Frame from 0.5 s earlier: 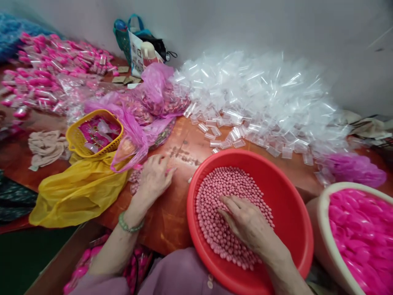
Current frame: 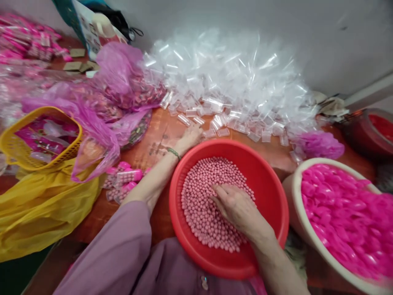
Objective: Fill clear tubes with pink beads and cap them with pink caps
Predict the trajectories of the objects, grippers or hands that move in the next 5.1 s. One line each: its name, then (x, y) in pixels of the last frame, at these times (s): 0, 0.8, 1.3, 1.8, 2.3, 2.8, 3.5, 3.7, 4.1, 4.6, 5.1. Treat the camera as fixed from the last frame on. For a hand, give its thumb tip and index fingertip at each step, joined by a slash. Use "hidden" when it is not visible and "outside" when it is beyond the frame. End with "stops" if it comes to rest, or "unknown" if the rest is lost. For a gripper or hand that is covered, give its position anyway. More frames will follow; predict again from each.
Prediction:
clear plastic tube: hidden (216, 184) (222, 188) (220, 189) (218, 190) (216, 191) (217, 194) (217, 195) (235, 196) (249, 207) (226, 206)
pink plastic cap: hidden hidden hidden hidden hidden hidden hidden hidden hidden (293, 203) (236, 210)
left hand: (204, 138)/(203, 135) (224, 200)/(220, 183) (217, 189)/(219, 181) (209, 168)/(211, 158) (208, 168)/(211, 160) (222, 202)/(224, 185) (228, 208)/(220, 197) (227, 204)/(220, 200) (249, 210)/(239, 198) (266, 220)/(254, 206) (242, 217)/(233, 201)
right hand: (214, 196)/(212, 193) (218, 195)/(216, 173) (218, 194)/(213, 175) (220, 177)/(218, 179) (198, 199)/(190, 192) (216, 206)/(209, 198) (281, 205)/(274, 200) (330, 213)/(321, 209) (325, 216)/(327, 211) (316, 201)/(324, 196) (238, 216)/(231, 203)

